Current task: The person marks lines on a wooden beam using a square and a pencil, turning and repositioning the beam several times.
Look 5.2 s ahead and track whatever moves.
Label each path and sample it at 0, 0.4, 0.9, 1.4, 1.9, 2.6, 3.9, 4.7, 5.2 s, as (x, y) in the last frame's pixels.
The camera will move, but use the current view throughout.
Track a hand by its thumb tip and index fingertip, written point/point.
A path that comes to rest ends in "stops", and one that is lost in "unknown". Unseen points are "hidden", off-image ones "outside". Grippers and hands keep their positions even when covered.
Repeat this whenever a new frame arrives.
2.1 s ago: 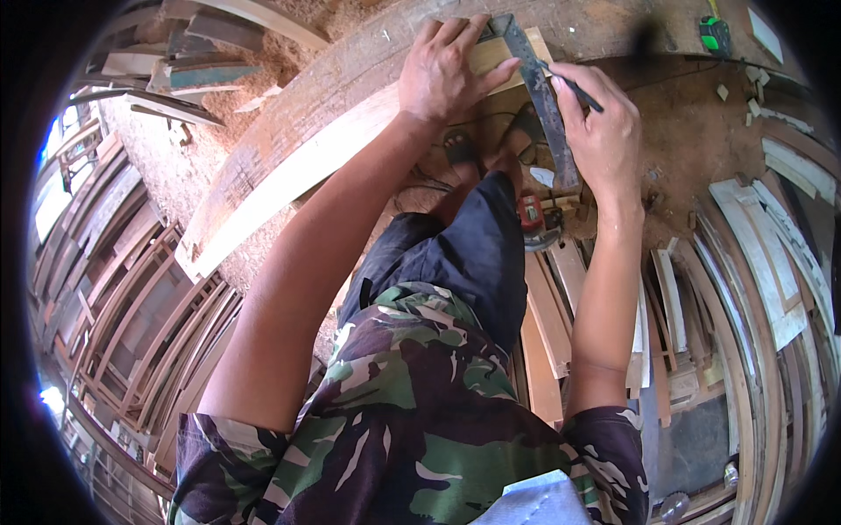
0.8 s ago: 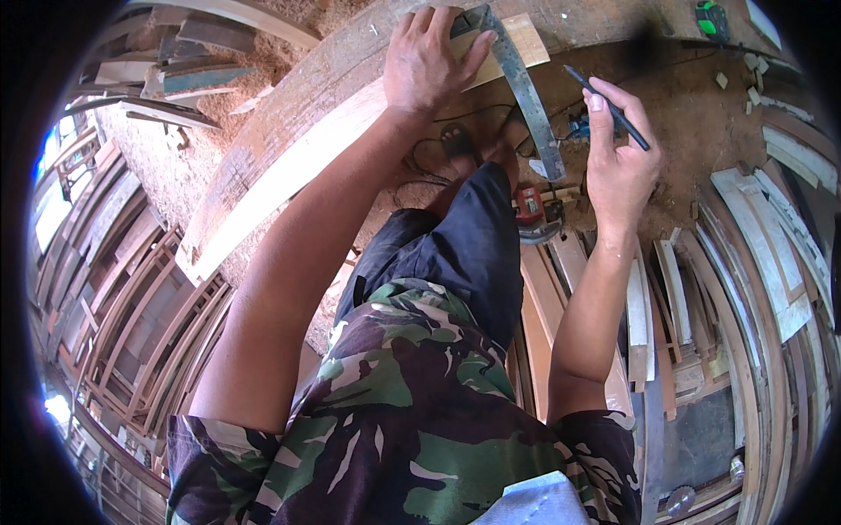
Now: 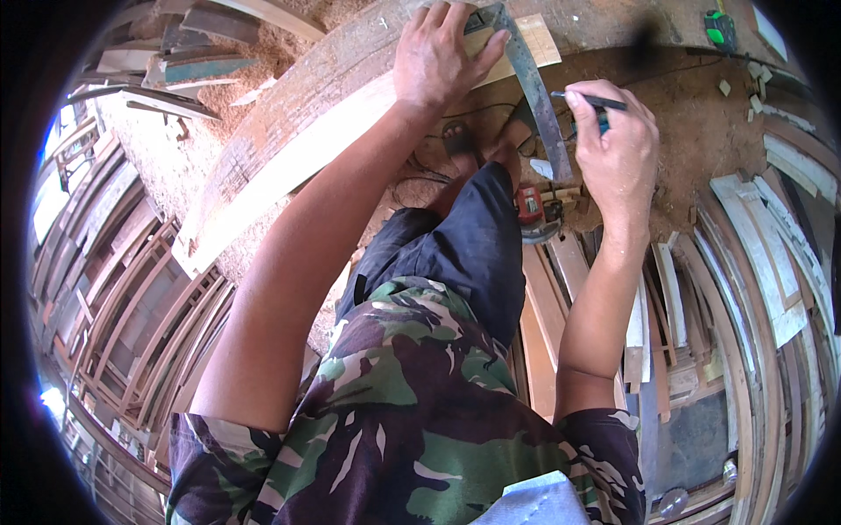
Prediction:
metal try square: (531, 81) (490, 95) (500, 92) (500, 92) (501, 93) (502, 92) (495, 95) (523, 65) (600, 5)
dark pencil: (590, 100) (606, 113) (592, 102) (583, 102) (562, 99) (534, 90) (528, 91) (544, 117) (573, 95)
left hand: (501, 34)/(474, 13) (453, 45)/(430, 33) (465, 45)/(442, 27) (465, 45)/(441, 27) (468, 44)/(439, 28) (468, 46)/(445, 26) (460, 51)/(433, 32) (506, 49)/(480, 33) (314, 159)/(316, 127)
right hand: (575, 93)/(577, 84) (593, 103)/(594, 94) (574, 93)/(575, 84) (565, 96)/(566, 86) (544, 94)/(546, 82) (519, 90)/(514, 71) (513, 92)/(510, 73) (522, 102)/(538, 103) (586, 48)/(600, 46)

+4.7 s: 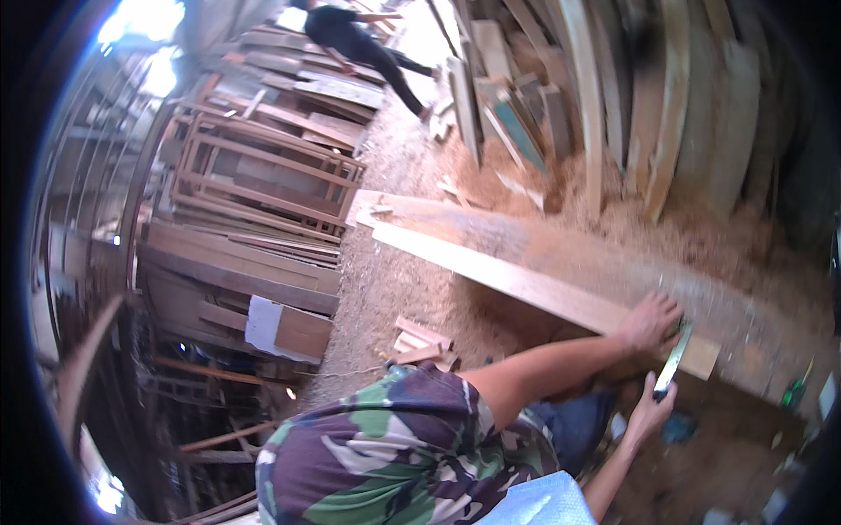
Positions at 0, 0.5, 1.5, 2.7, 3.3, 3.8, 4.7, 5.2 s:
metal try square: (675, 354) (741, 342) (761, 334) (681, 341) (667, 332) (668, 323) (680, 322) (679, 321)
dark pencil: (658, 394) (684, 392) (734, 385) (733, 419) (742, 401) (735, 386) (695, 364) (690, 362)
long pale wooden beam: (539, 289) (557, 296) (572, 310) (610, 302) stops
left hand: (676, 339)/(673, 318) (521, 289)/(542, 275) (522, 300)/(529, 278) (636, 384)/(645, 381) (621, 377)/(649, 373) (624, 369)/(649, 364) (635, 382)/(668, 362) (633, 382)/(667, 361)
right hand: (656, 376)/(662, 383) (713, 367)/(721, 370) (729, 360)/(728, 372) (713, 408)/(730, 402) (722, 396)/(735, 388) (710, 383)/(737, 368) (690, 362)/(697, 348) (685, 360)/(690, 349)

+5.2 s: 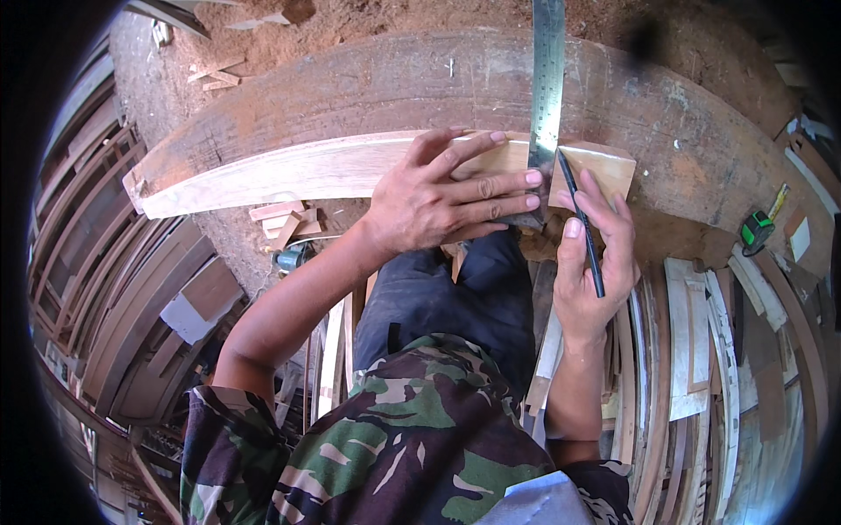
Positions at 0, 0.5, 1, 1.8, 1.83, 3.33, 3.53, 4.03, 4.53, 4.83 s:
metal try square: (545, 121) (544, 122) (547, 124) (548, 124) (552, 124) (569, 130) (579, 130) stops
dark pencil: (582, 223) (588, 238) (588, 227) (604, 246) (613, 246) (605, 247) (621, 239) (617, 236) (611, 228) (609, 242)
left hand: (493, 232)/(539, 201) (492, 231)/(537, 200) (492, 235)/(538, 202) (498, 232)/(543, 203) (501, 231)/(547, 204) (518, 228)/(564, 205) (525, 226)/(571, 202) stops
right hand: (572, 218)/(578, 197) (581, 230)/(583, 214) (577, 225)/(582, 201) (594, 235)/(597, 220) (602, 235)/(605, 220) (601, 235)/(603, 220) (616, 234)/(619, 212) (607, 231)/(615, 208) (601, 226)/(608, 204) (599, 236)/(604, 219)

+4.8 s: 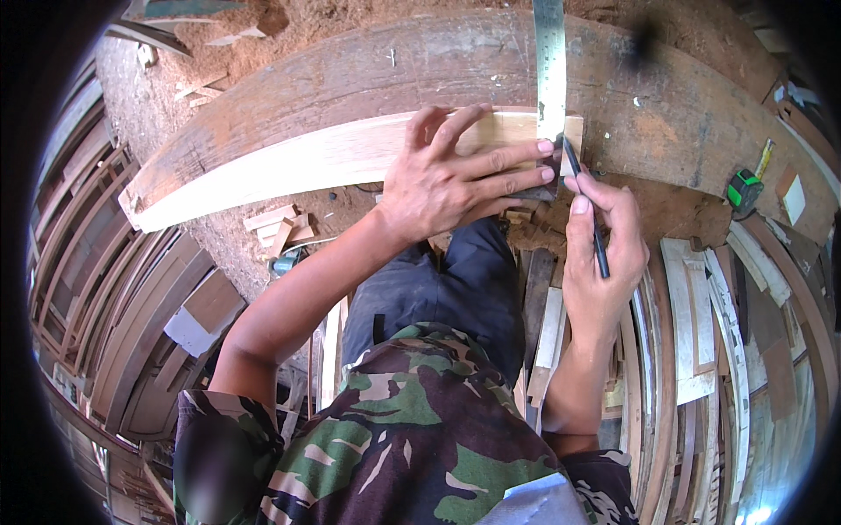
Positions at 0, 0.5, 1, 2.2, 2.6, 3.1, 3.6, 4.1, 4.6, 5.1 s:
metal try square: (552, 102) (552, 92) (667, 160) (262, 148) (310, 118) (466, 90) (527, 85) (547, 90) stops
dark pencil: (587, 206) (599, 240) (651, 247) (518, 152) (555, 173) (578, 233) (620, 233) (617, 226) (607, 204) (593, 166)
left hand: (510, 205)/(548, 172) (513, 200)/(543, 176) (416, 165)/(377, 126) (306, 203)/(290, 186) (331, 198)/(318, 169) (447, 197)/(472, 170) (485, 193)/(523, 171) (502, 191)/(545, 170) stops
right hand: (577, 201)/(580, 184) (582, 217)/(580, 201) (637, 216)/(626, 223) (497, 141)/(506, 141) (536, 161)/(538, 155) (573, 213)/(567, 195) (616, 211)/(611, 192) (608, 204)/(611, 181) (594, 188)/(601, 168) (582, 162)/(583, 134)

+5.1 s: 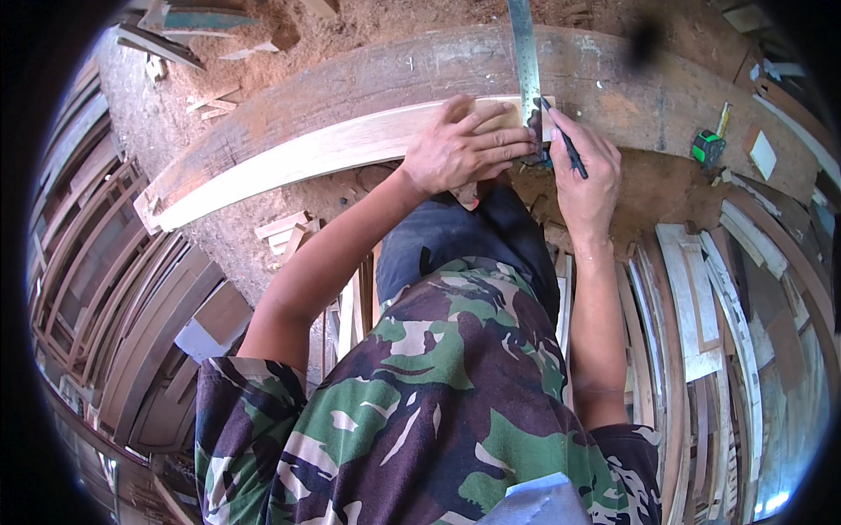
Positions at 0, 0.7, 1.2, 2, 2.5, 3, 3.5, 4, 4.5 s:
metal try square: (528, 81) (532, 79) (532, 76) (641, 148) (670, 163) (656, 188) (645, 237) (633, 232) (636, 180)
dark pencil: (565, 136) (582, 149) (578, 178) (635, 203) (641, 218) (617, 238) (603, 273) (590, 270) (593, 221)
long pale wooden beam: (355, 140) (355, 140) (355, 140) (355, 140) (317, 107) (316, 100) (307, 72) (319, 82) hidden
left hand: (502, 169)/(532, 146) (507, 166)/(535, 144) (510, 164)/(535, 143) (281, 142)/(265, 178) (218, 147)/(226, 162) (292, 128)/(279, 106) (268, 90)/(259, 86) (240, 130)/(247, 122) (69, 309)/(87, 245)
right hand: (557, 134)/(555, 113) (565, 139)/(565, 130) (563, 163)/(562, 151) (621, 174)/(613, 179) (635, 181)/(625, 182) (619, 216)/(611, 214) (608, 249)/(599, 244) (596, 240)/(584, 241) (592, 194)/(585, 188)

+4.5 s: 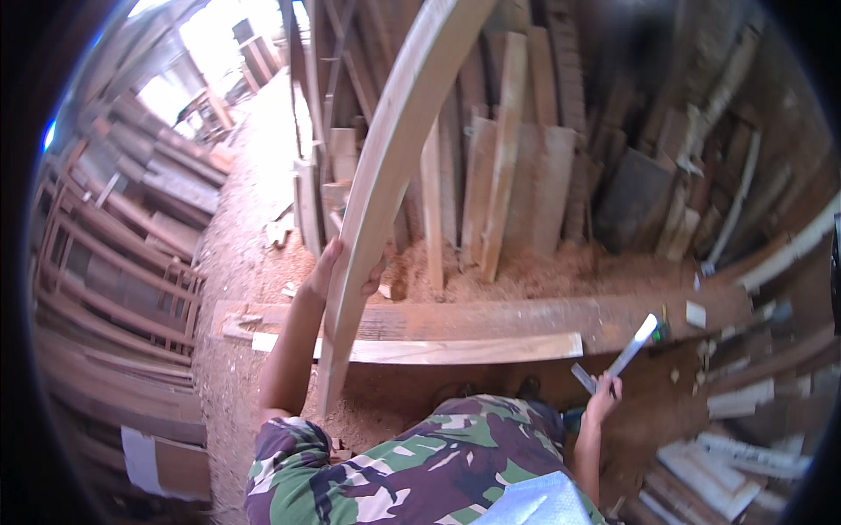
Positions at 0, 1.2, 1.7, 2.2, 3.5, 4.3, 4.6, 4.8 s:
metal try square: (628, 353) (655, 358) (642, 367) (615, 365) (530, 329) (522, 337) (529, 335) (540, 333)
dark pencil: (612, 390) (641, 392) (628, 401) (608, 393) (616, 386) (594, 359) (587, 349) (588, 349)
long pale wooden beam: (374, 197) (432, 353) (429, 361) (425, 348) (487, 331) stops
left hand: (324, 239)/(381, 247) (375, 328)/(380, 341) (368, 331)/(368, 351) (357, 332)/(350, 353) (515, 338)/(515, 333) (506, 380)/(524, 369) (515, 380)/(533, 367) (524, 378)/(542, 365)
right hand: (608, 372)/(604, 373) (639, 371)/(634, 372) (627, 381)/(621, 384) (603, 376)/(598, 377) (607, 370)/(597, 371) (584, 352)/(585, 348) (576, 349)/(581, 339) (577, 349)/(582, 339)

